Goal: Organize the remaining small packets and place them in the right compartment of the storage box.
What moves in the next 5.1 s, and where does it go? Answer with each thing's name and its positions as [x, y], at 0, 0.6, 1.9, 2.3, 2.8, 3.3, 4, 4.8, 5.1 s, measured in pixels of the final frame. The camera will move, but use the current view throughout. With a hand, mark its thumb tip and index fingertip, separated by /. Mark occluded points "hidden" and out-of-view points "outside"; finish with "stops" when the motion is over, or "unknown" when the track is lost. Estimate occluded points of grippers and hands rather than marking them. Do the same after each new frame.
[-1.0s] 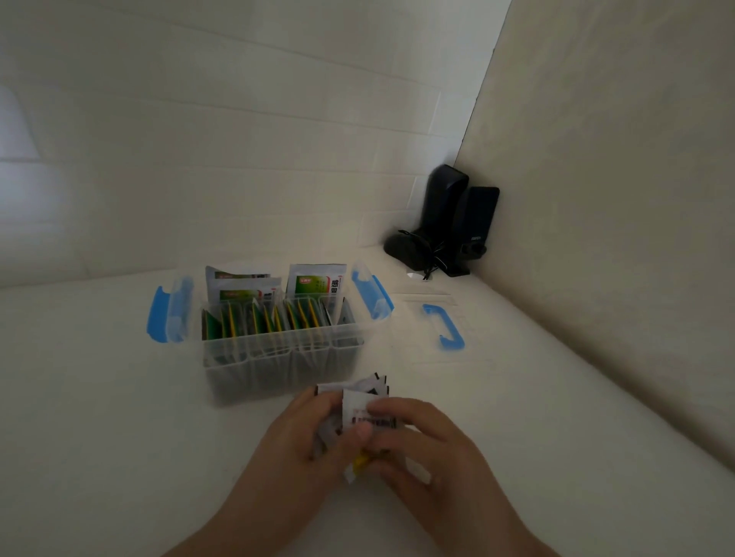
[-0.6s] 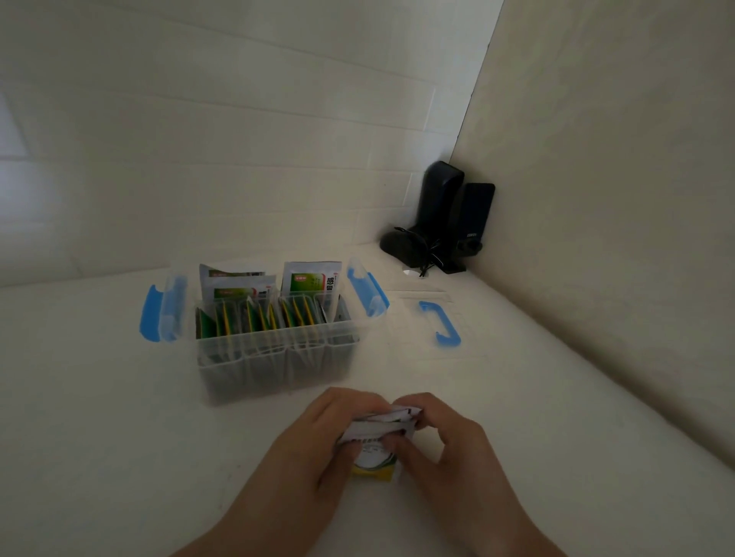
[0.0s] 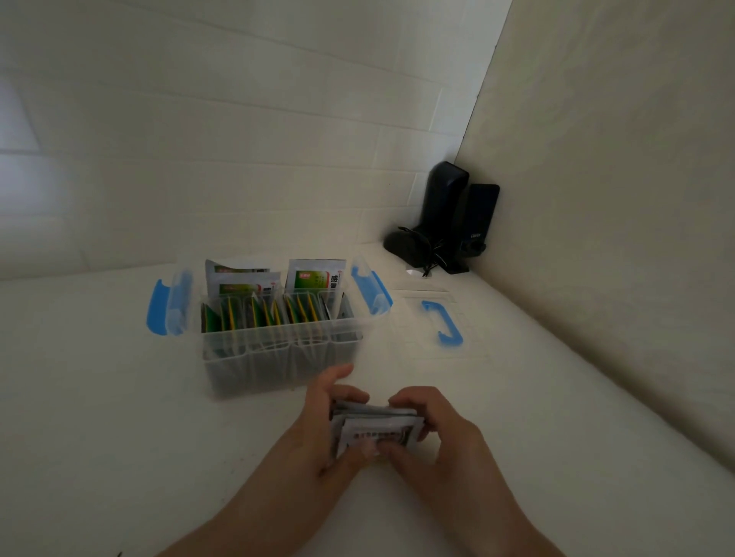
stack of small white and yellow packets: [376, 431] [371, 433] [375, 259] [356, 268] [330, 289] hidden hidden hidden hidden
left hand: [380, 443]/[361, 367] [367, 433]/[361, 419] [347, 306]/[367, 304] [338, 312]/[343, 316] [335, 320]/[334, 321] [323, 314]/[326, 328] [314, 310]/[332, 321] [291, 281]/[314, 283] [296, 363]/[316, 364]
right hand: [372, 441]/[386, 413] [353, 454]/[376, 427] [378, 244]/[388, 244] [353, 257]/[369, 251] [331, 306]/[335, 296] [329, 293]/[337, 284] [344, 316]/[345, 304] [362, 271]/[352, 266] [393, 311]/[374, 307]

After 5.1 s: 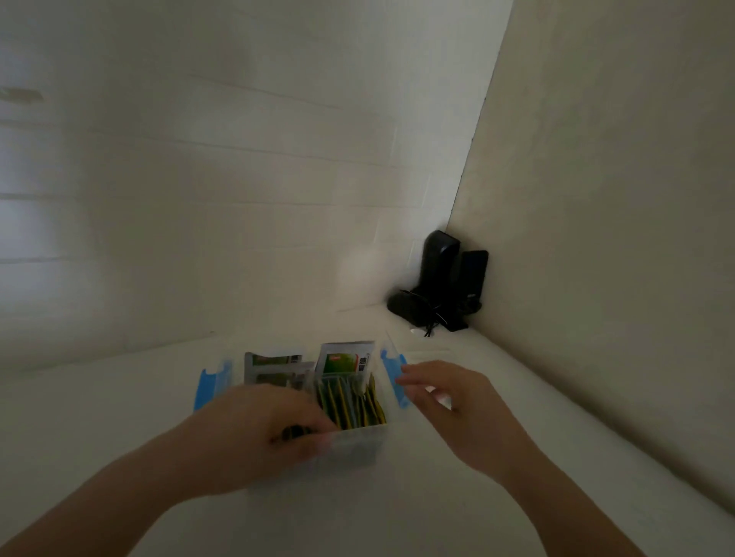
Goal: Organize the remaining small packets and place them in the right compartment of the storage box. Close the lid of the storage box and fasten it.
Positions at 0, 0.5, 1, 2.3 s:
clear box lid with blue handle: [443, 393] [443, 387] [478, 293] [323, 386]
left hand: [333, 441]/[345, 436] [264, 398]/[287, 370] [243, 381]/[256, 350] [253, 367]/[233, 350]
right hand: [407, 381]/[390, 378] [417, 441]/[435, 395] [578, 262]/[560, 265] [383, 353]/[393, 360]

